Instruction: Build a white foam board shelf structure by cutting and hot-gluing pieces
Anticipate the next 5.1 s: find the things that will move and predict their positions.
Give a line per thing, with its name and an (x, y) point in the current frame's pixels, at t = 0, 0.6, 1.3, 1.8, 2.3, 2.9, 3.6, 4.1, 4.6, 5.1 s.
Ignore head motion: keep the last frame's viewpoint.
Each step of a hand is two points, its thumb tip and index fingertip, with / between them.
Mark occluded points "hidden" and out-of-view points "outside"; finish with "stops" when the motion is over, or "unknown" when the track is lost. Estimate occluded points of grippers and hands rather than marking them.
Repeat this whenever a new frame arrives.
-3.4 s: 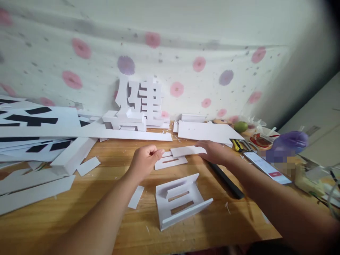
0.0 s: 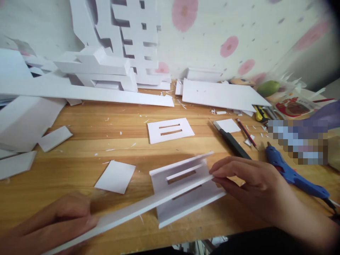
long white foam board strip: (133, 210) (153, 196) (148, 200) (139, 202) (147, 204) (153, 200) (158, 193) (157, 194) (158, 192) (158, 196)
black utility knife: (233, 144) (233, 144) (233, 144) (233, 144) (233, 144) (233, 144) (228, 140) (300, 251) hidden (271, 137)
right hand: (217, 177)/(218, 181) (218, 176)/(213, 178) (219, 181)/(212, 179) (217, 176)/(214, 179) (217, 174)/(217, 186) (215, 171)/(218, 182) (235, 154)/(229, 135) unknown

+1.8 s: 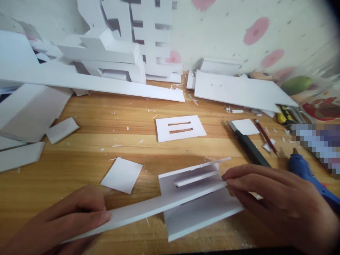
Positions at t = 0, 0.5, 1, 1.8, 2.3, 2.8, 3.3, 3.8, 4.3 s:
long white foam board strip: (146, 210) (154, 208) (159, 202) (165, 194) (165, 195) (167, 192) (167, 196) (167, 197) (169, 198)
black utility knife: (251, 148) (251, 148) (251, 148) (245, 144) outside hidden hidden (196, 159) (186, 155)
right hand: (233, 186)/(231, 190) (235, 184)/(235, 199) (231, 180)/(235, 193) (251, 160)/(245, 138) unknown

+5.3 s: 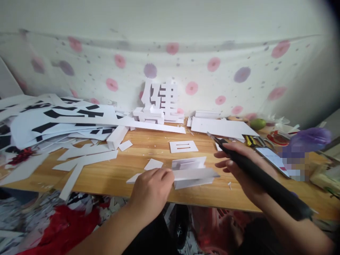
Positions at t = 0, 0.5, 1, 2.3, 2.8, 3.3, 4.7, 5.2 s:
long white foam board strip: (176, 175) (202, 185) (200, 185) (202, 184) (196, 174) (178, 164) (189, 210) (189, 208)
black utility knife: (258, 176) (296, 200) outside outside outside (250, 173) (226, 162) (226, 162)
left hand: (167, 177)/(170, 181) (191, 195)/(201, 175) (197, 195)/(207, 172) (199, 193)/(209, 170) (193, 181)/(200, 160) (178, 175)/(181, 154) (184, 226)/(195, 194) (187, 225)/(196, 190)
right hand: (225, 160)/(224, 146) (252, 181)/(267, 164) outside/(310, 233) (276, 251)/(279, 242) outside/(268, 246) (249, 168)/(234, 157) (215, 241)/(204, 188) (220, 236)/(209, 197)

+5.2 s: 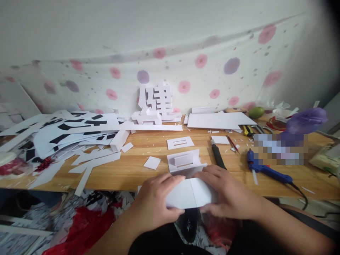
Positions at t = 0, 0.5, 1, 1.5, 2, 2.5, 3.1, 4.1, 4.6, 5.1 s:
long white foam board strip: (180, 195) (181, 192) (164, 185) (136, 153) (133, 154) stops
small white foam board panel: hidden hidden (209, 171) (209, 165) (199, 153) (180, 131) (182, 135) stops
blue hot glue gun: (266, 169) (266, 169) (266, 169) (266, 169) (266, 169) (256, 163) (230, 138) (220, 139) (220, 139) (219, 142)
left hand: (177, 208)/(184, 178) (181, 207)/(185, 175) (168, 196)/(170, 170) (146, 153)/(145, 140) (194, 153)/(191, 158) (178, 135)/(174, 137) (177, 136)/(174, 142) stops
right hand: (201, 213)/(193, 182) (203, 216)/(193, 179) (203, 186)/(201, 161) (215, 161)/(207, 150) (213, 157)/(212, 150) (276, 178)/(259, 162) (221, 146)/(214, 147) (208, 143)/(208, 151) (209, 145)/(208, 153) unknown

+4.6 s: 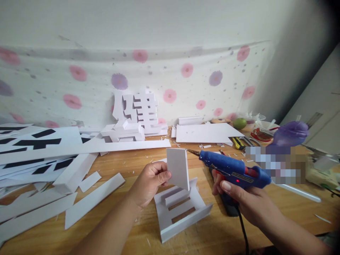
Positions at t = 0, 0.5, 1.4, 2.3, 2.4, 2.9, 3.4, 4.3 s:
small white foam board panel: (178, 168) (177, 166) (172, 161) (168, 157) (168, 157) (167, 156) (166, 156) (172, 172)
blue hot glue gun: (234, 171) (232, 175) (230, 184) (229, 191) (229, 191) (228, 191) (225, 194) (266, 187)
left hand: (174, 172)/(171, 177) (173, 171)/(168, 177) (169, 168)/(165, 172) (164, 165)/(161, 169) (164, 165)/(161, 169) (164, 164)/(161, 167) (162, 163)/(159, 169) (165, 170)/(163, 175)

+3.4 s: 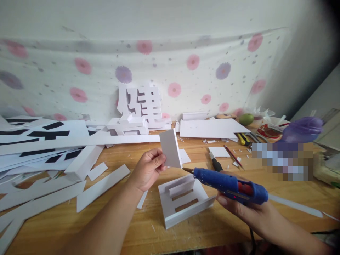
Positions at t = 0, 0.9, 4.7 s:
small white foam board panel: (171, 148) (176, 164) (190, 196)
blue hot glue gun: (230, 186) (271, 182) (228, 164)
left hand: (167, 155)/(163, 160) (170, 162)/(167, 166) (167, 209)/(167, 218)
right hand: (220, 198)/(223, 200) (298, 194)/(271, 175) unknown

